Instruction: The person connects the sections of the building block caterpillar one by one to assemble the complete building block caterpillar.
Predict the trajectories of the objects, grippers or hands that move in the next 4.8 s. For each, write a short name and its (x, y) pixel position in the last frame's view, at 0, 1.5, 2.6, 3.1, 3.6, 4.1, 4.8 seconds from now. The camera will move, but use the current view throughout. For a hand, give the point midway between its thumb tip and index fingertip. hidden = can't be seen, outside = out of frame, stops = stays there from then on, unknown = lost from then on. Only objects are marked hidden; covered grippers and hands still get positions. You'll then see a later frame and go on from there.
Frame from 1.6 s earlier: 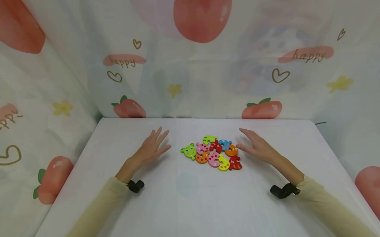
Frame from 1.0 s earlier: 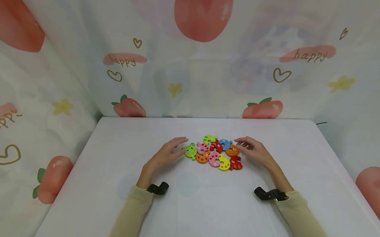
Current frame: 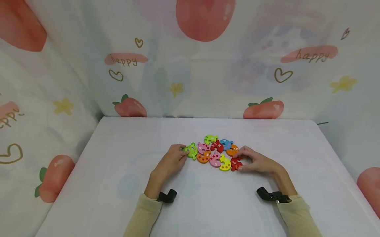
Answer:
green caterpillar head block: (191, 151) (180, 148) (177, 146) (176, 145) (173, 144) stops
red caterpillar body block: (236, 165) (231, 155) (191, 151) (182, 154) (179, 152) stops
left hand: (196, 155) (189, 151) (185, 149) (184, 148) stops
right hand: (242, 164) (234, 156) (197, 145) (191, 149) (189, 148) stops

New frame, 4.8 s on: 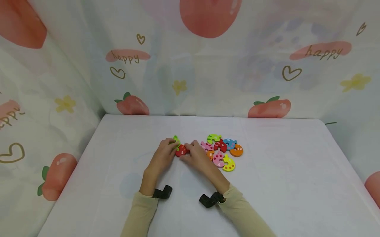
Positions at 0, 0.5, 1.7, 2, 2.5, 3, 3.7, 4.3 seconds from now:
orange dotted caterpillar block: (210, 155) (206, 156) (200, 164) (199, 159) (199, 159) (198, 159) (186, 151) (184, 151)
right hand: (189, 150) (207, 156) (205, 169) (205, 165) (204, 166) (204, 166) (191, 151) (189, 151)

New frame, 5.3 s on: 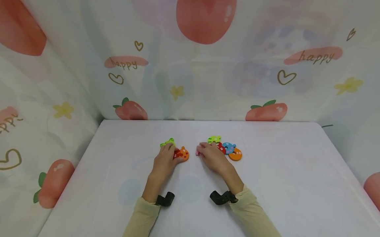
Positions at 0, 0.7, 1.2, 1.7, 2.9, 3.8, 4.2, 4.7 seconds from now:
pink dotted caterpillar block: (199, 151) (198, 153) (197, 153) (197, 152) (182, 147) stops
right hand: (205, 152) (202, 153) (202, 155) (202, 155) (187, 147) (187, 148) (208, 145) (235, 143)

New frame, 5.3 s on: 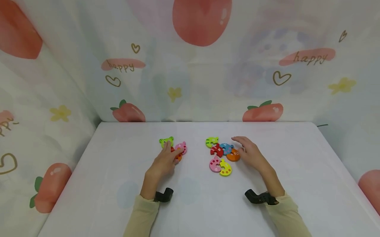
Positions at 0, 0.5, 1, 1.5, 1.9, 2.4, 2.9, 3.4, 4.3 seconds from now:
green striped caterpillar block: (211, 142) (211, 142) (211, 142) (211, 142) (211, 141) (205, 141) (203, 141) (203, 142) (184, 141)
right hand: (241, 142) (241, 143) (235, 146) (236, 148) (222, 143) (212, 141) (209, 143) (209, 142) (190, 143)

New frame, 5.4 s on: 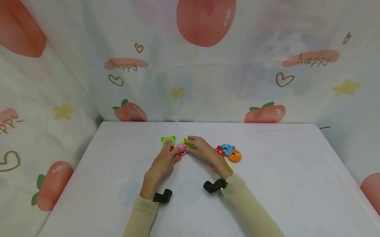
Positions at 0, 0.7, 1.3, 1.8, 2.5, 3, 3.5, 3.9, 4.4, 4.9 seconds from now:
left hand: (188, 153) (188, 150) (189, 147) (189, 148) (189, 148) (189, 148) (188, 148) (188, 147) (191, 146) (195, 148)
right hand: (192, 144) (234, 150) (239, 151) (228, 164) (243, 153) (231, 149) (230, 151) (230, 150) (232, 147) (227, 147)

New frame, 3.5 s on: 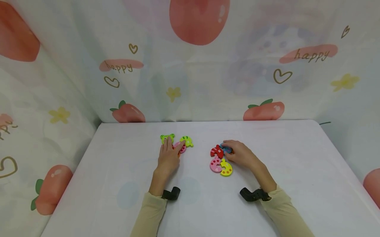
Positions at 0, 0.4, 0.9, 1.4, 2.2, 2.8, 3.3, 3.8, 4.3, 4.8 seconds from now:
blue caterpillar body block: (226, 148) (226, 148) (227, 144) (221, 146) (197, 148) (196, 147) stops
left hand: (187, 148) (187, 147) (190, 146) (193, 148) (192, 148) (192, 149) (192, 149) (192, 148) (194, 147) (197, 147)
right hand: (229, 149) (229, 149) (231, 146) (225, 147) (200, 147) (199, 146) (198, 145) (198, 145) (202, 147) (209, 140)

